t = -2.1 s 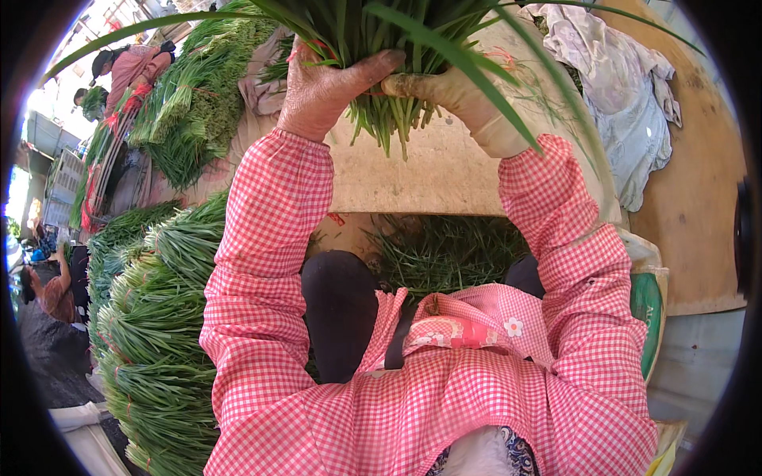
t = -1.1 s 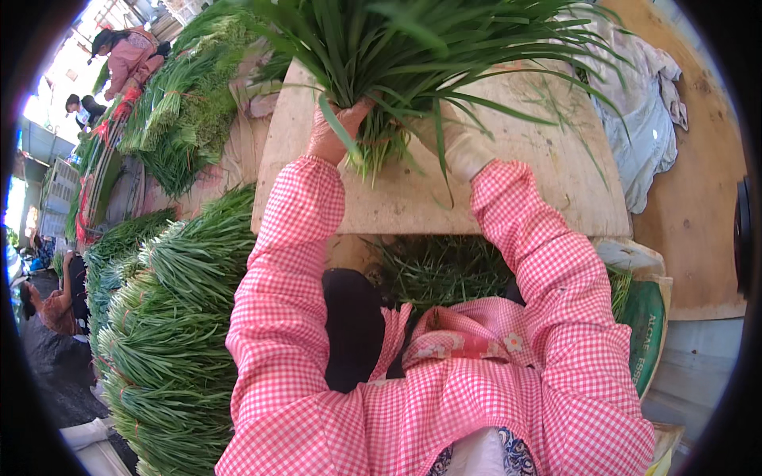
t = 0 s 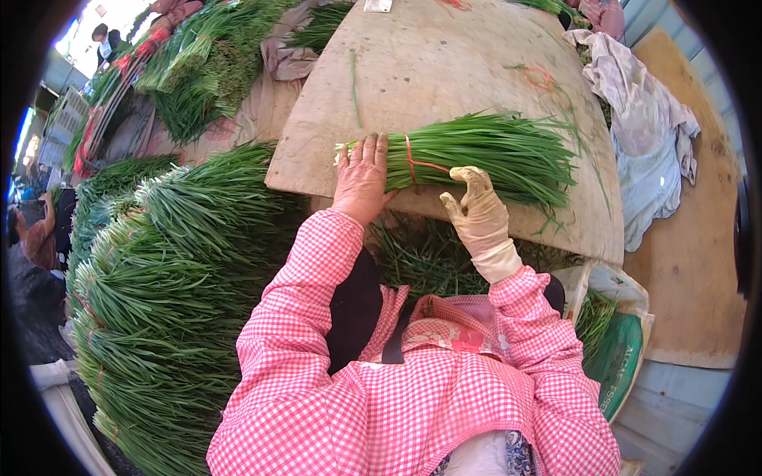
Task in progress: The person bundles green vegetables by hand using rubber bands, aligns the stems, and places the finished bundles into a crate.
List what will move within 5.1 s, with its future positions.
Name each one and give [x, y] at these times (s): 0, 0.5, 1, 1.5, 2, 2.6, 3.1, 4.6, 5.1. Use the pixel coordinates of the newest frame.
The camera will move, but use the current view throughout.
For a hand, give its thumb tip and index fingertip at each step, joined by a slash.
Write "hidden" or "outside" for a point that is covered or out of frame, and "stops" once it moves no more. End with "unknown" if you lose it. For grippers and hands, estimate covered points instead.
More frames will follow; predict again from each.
bundle of green chives tied with red string: [458, 155] [451, 156] [444, 157] [434, 154] [445, 154] [447, 162] [434, 227] [459, 232] [449, 234]
left hand: [392, 189]/[381, 134] [405, 194]/[397, 130] [417, 170]/[411, 127] [422, 178]/[410, 137] [417, 182]/[406, 132] [362, 160]/[327, 96] [424, 218]/[422, 189] [445, 218]/[442, 183] [435, 195]/[440, 182]
right hand: [446, 197]/[454, 173] [437, 173]/[442, 167] [444, 192]/[438, 191] [426, 170]/[430, 194] [435, 212]/[428, 169] [453, 185]/[460, 142] [462, 243]/[433, 214] [469, 272]/[476, 216] [441, 275]/[478, 217]

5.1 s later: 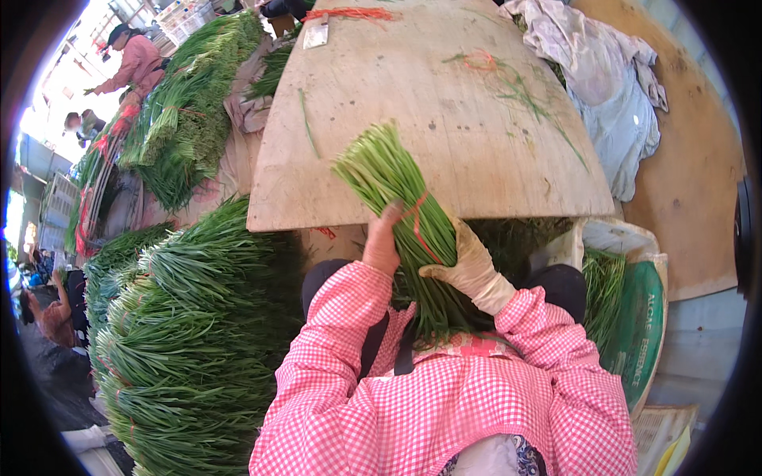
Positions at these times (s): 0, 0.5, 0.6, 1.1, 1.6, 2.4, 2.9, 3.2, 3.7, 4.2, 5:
bundle of green chives tied with red string: [419, 232] [346, 187] [344, 189] [353, 208] [349, 199] [351, 193] [343, 221] [366, 239] [394, 219] [428, 244] [439, 246]
left hand: [394, 199]/[401, 187] [247, 210]/[263, 186] [240, 217]/[258, 189] [234, 226]/[252, 195] [235, 221]/[254, 194] [238, 217]/[264, 188] [249, 210]/[279, 177] [295, 204]/[336, 171] [349, 219]/[380, 196] [427, 253]/[429, 218] [431, 256]/[442, 228]
right hand: [421, 272]/[442, 208] [502, 225]/[506, 217] [501, 223]/[505, 219] [529, 219]/[513, 228] [449, 263]/[444, 268] [435, 247]/[432, 250] [506, 279]/[494, 250] [416, 294]/[431, 202] [422, 278]/[432, 228] [453, 210]/[467, 151] [514, 158]/[518, 150]

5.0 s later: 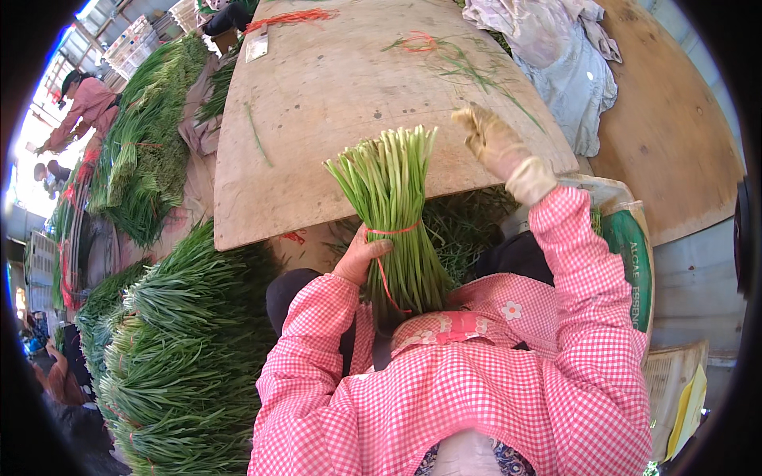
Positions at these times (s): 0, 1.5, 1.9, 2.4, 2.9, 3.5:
bundle of green chives tied with red string: [396, 232] [395, 220] [414, 226] [394, 255] [393, 253] [362, 236]
left hand: [389, 244]/[397, 214] [401, 238]/[387, 203] [398, 242]/[368, 180] [381, 221]/[391, 201] [392, 213]/[391, 193] [356, 193]/[346, 178]
right hand: [457, 131]/[460, 122] [438, 227]/[437, 166] [421, 230]/[405, 190] [404, 264]/[376, 249] [401, 214]/[390, 192] [384, 275]/[406, 250]

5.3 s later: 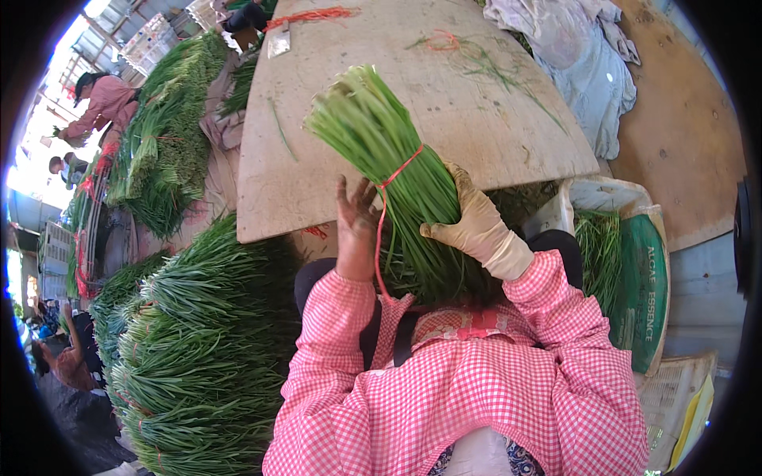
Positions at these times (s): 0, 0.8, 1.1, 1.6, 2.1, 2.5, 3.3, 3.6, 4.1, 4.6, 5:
bundle of green chives tied with red string: [411, 190] [325, 201] [324, 204] [337, 231] [320, 253] [197, 293] [201, 294] stops
left hand: [364, 202]/[347, 174] [240, 235]/[252, 212] [237, 237]/[250, 215] [236, 250]/[245, 216] [245, 253]/[259, 227] [133, 296]/[146, 276] [169, 294]/[156, 282] [302, 250]/[298, 244] [305, 221]/[303, 213] [304, 226]/[302, 225] [298, 229]/[300, 228]
right hand: [423, 231]/[437, 164] [477, 257]/[475, 236] [465, 250]/[463, 239] [469, 260]/[469, 250] [483, 265]/[479, 253] [486, 272]/[485, 264] [488, 280]/[486, 273] [477, 282]/[474, 276] [471, 289]/[468, 280] stops

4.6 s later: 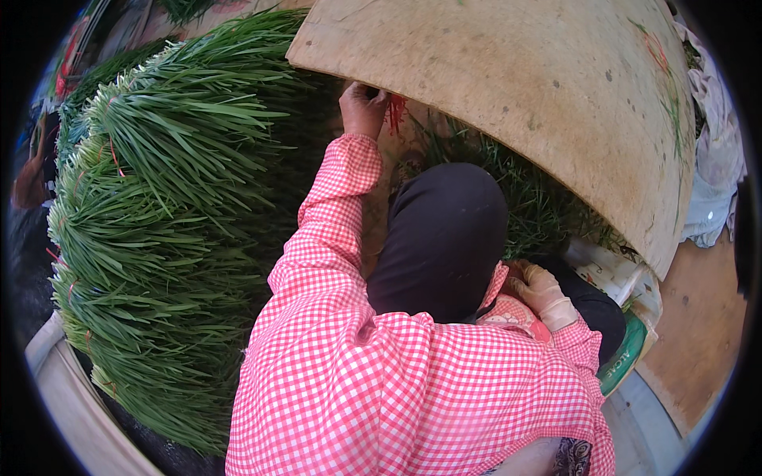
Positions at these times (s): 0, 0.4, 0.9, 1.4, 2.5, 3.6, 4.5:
red plastic tie string: hidden hidden [377, 87] [358, 93] [287, 117] [597, 80] [557, 93]
left hand: [385, 82]/[381, 78] [373, 79]/[374, 79] [369, 87]/[380, 89] [358, 118]/[368, 114] [294, 169]/[318, 161] [536, 74]/[553, 68] [541, 91]/[519, 69]

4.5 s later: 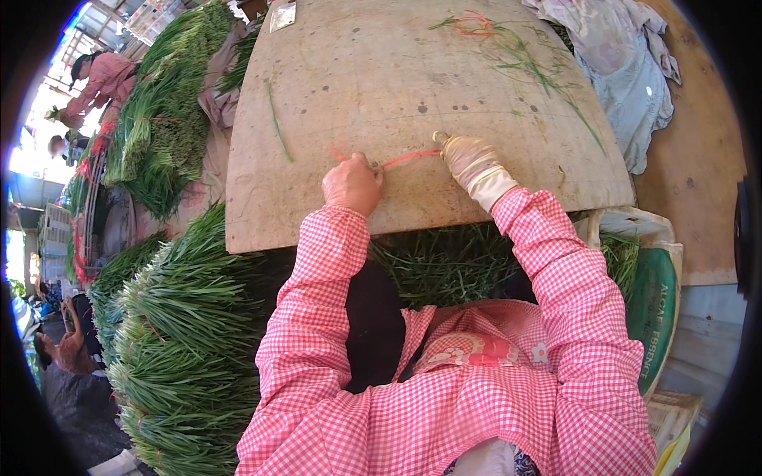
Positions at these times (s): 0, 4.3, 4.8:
red plastic tie string: [399, 158] [458, 154] [458, 154]
handful of loose green chives: hidden [579, 278] [557, 284]
right hand: [445, 148]/[443, 134] [573, 274]/[576, 267] [553, 278]/[557, 269]

